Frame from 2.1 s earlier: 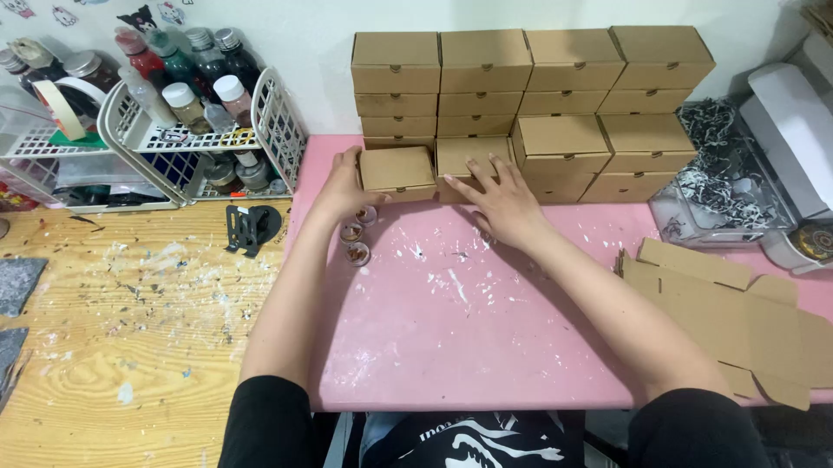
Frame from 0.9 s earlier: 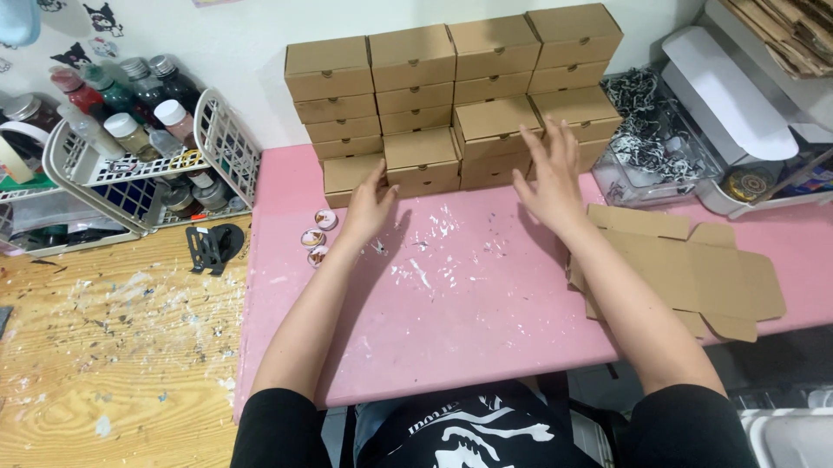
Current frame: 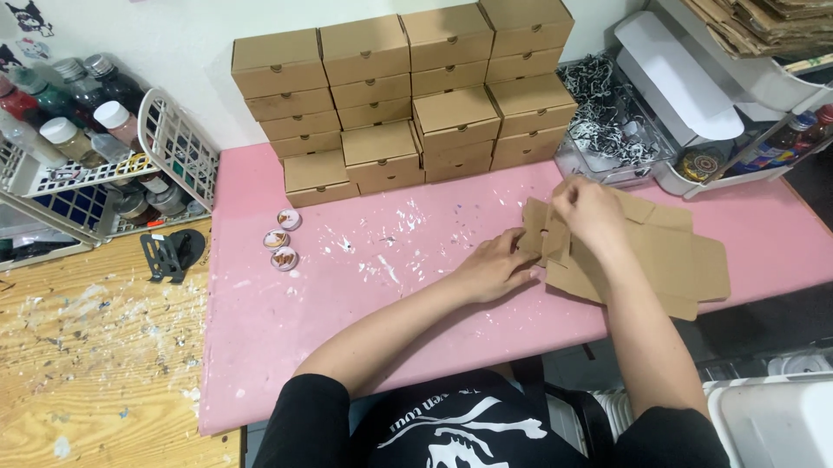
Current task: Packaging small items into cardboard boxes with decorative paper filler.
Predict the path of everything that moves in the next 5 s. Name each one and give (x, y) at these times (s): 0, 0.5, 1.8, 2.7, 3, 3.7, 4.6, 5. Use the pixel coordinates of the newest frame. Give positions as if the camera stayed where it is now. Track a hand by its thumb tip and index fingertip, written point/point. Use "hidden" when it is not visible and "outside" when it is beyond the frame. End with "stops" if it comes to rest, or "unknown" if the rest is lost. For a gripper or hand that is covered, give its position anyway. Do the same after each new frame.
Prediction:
foldable cardboard mailer box: (640, 252) (568, 170) (425, 237) (420, 224) (421, 229) (429, 230) stops
left hand: (537, 277)/(535, 256) (531, 259)/(540, 248) (421, 299)/(392, 211) (408, 257)/(377, 218) (423, 281)/(395, 220) (423, 308)/(415, 228) (421, 309)/(410, 227) (433, 307)/(408, 223)
right hand: (559, 198)/(570, 201) (539, 203)/(543, 192) (467, 236)/(455, 196) (476, 260)/(466, 172) (440, 267)/(432, 215) (456, 226)/(444, 222) (488, 275)/(440, 231) (459, 275)/(439, 237)

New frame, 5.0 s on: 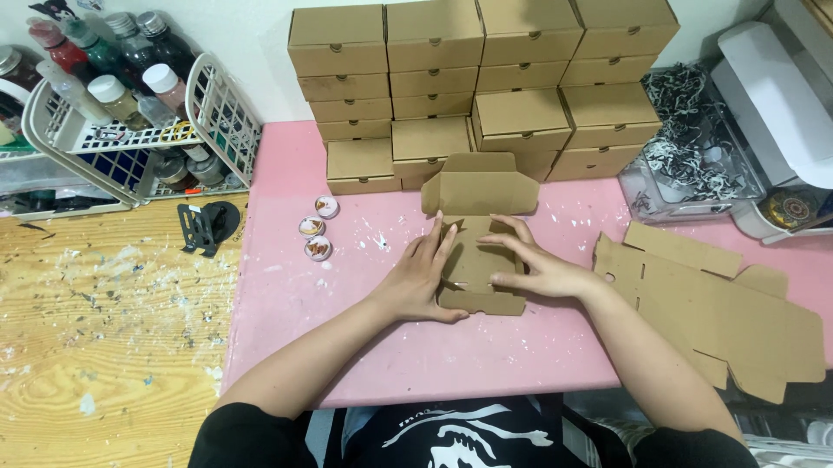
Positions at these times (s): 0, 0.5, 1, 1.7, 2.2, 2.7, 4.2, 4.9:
foldable cardboard mailer box: (479, 242) (479, 241) (481, 235) (480, 235) (481, 233) (482, 233) (492, 231) (475, 219)
left hand: (465, 318)/(452, 226) (464, 291)/(454, 228) (457, 302)/(452, 237) (460, 284)/(460, 246) (459, 283)/(453, 275) (461, 285)/(459, 253) (470, 290)/(456, 271) (463, 264)/(444, 226)
right hand: (497, 288)/(481, 245) (503, 308)/(483, 269) (511, 319)/(482, 259) (497, 294)/(492, 245) (490, 293)/(494, 281) (514, 238)/(510, 225) (521, 210)/(517, 201) (508, 199)/(514, 177)

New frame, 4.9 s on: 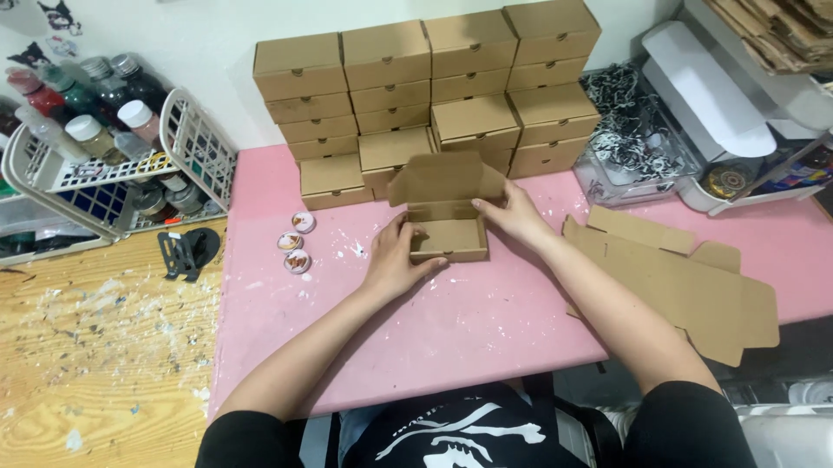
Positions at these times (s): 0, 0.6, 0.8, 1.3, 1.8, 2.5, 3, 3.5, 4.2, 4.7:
bunch of black and white shredded paper: hidden hidden hidden (620, 142) (651, 115) (529, 112) (464, 180) (443, 220) (439, 220) (440, 236)
left hand: (442, 264)/(421, 230) (514, 244)/(507, 197) (597, 230)/(600, 180) (656, 202)/(621, 175) (638, 160)/(627, 99) (520, 124)/(533, 100) (457, 191)/(469, 163) (432, 211)/(437, 194) (426, 215)/(429, 207) (427, 229)/(428, 214)
right hand: (477, 200)/(481, 179) (637, 187)/(643, 158) (643, 158)/(639, 147) (621, 182)/(626, 155) (660, 123)/(677, 96) (624, 150)/(623, 142) (492, 187)/(489, 127) (461, 214)/(449, 196) (458, 206)/(457, 197) (466, 232)/(461, 220)

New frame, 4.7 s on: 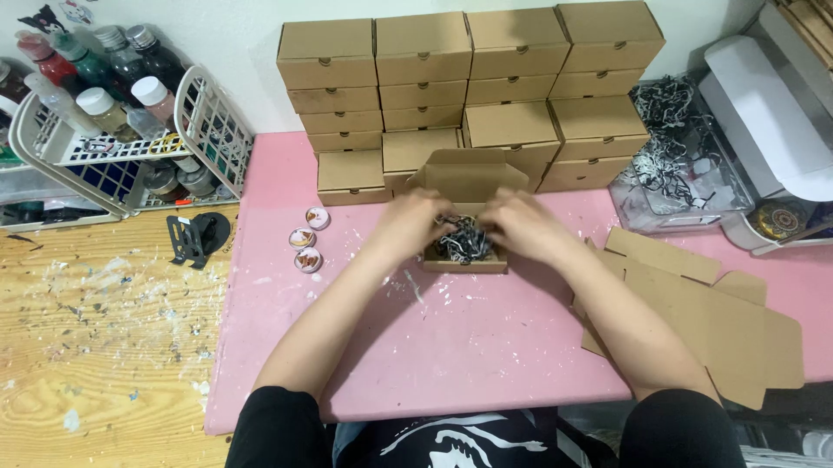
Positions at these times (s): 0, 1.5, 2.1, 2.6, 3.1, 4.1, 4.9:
bunch of black and white shredded paper: (462, 242) (488, 244) (486, 243) (466, 249) stops
small clear plastic bag: hidden hidden (658, 200) (594, 183) (474, 224) (484, 207) (463, 213)
left hand: (449, 232)/(451, 217) (468, 262)/(470, 250) (470, 258)/(467, 237) (483, 226)/(472, 184) (459, 211)/(462, 188) (470, 210)/(472, 199) (468, 209)/(458, 185)
right hand: (489, 239)/(485, 226) (638, 216)/(645, 194) (670, 201)/(667, 193) (614, 172)/(613, 146) (489, 221)/(493, 195) (514, 183)/(504, 169) (491, 218)/(489, 188)

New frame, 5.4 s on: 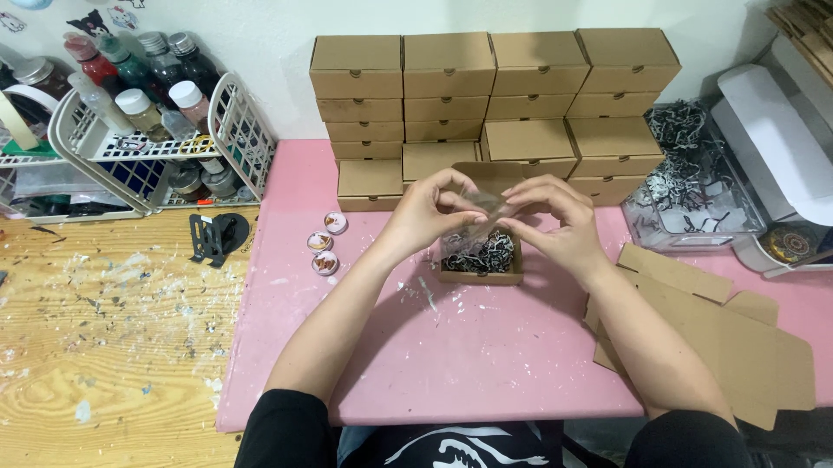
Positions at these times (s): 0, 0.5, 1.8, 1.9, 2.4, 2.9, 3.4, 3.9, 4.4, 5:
small clear plastic bag: (475, 221) (475, 245) (407, 186) (386, 180) (351, 158) (373, 164) (431, 233) (459, 269) (468, 267) (462, 244)
small round container with picture lid: (325, 263) (325, 263) (325, 263) (325, 263) (334, 260) (388, 256) (484, 197) (473, 219) (472, 229) (459, 253)
left hand: (479, 218)/(472, 194) (483, 227)/(485, 192) (379, 176)/(375, 175) (360, 171)/(351, 168) (341, 163)/(331, 156) (355, 166)/(348, 159) (420, 215)/(418, 212) (458, 254)/(455, 249) (463, 254)/(464, 245) (460, 223)/(456, 221)
right hand: (506, 221)/(511, 202) (501, 237)/(500, 228) (461, 268)/(460, 269) (438, 273)/(445, 277) (335, 277)/(343, 243) (400, 275)/(387, 245) (501, 211)/(496, 181) (489, 216)/(482, 198) (480, 219)/(472, 211) (488, 225)/(477, 205)

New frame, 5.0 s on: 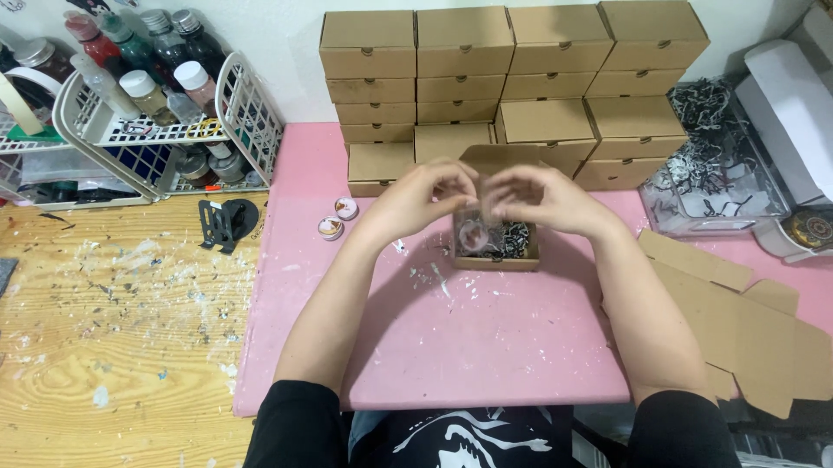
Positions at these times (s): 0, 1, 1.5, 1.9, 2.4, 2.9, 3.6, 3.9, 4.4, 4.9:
foldable cardboard mailer box: (498, 226) (498, 226) (498, 226) (498, 226) (502, 223) (505, 218) (518, 216) (512, 226) stops
small clear plastic bag: (475, 226) (489, 192) (492, 227) (491, 236) (497, 236) (499, 237) (504, 237) (501, 233) (496, 232) (495, 239)
small round container with picture lid: (472, 235) (509, 203) (511, 230) (509, 243) (516, 243) (520, 245) (526, 244) (522, 233) (515, 232) hidden
left hand: (473, 205)/(469, 203) (464, 175)/(461, 177) (461, 213)/(458, 211) (461, 227)/(456, 223) (468, 238)/(463, 212) (480, 279)/(457, 210) (480, 274)/(448, 204) (476, 263)/(444, 207) (471, 257)/(454, 208) (470, 258)/(454, 206)
right hand: (501, 207)/(490, 186) (523, 206)/(512, 189) (522, 224)/(505, 212) (514, 224)/(510, 219) (517, 234)/(521, 203) (535, 222)/(535, 213) (553, 222)/(560, 198) (549, 231)/(544, 197) (530, 242)/(529, 209) (539, 228)/(532, 207)

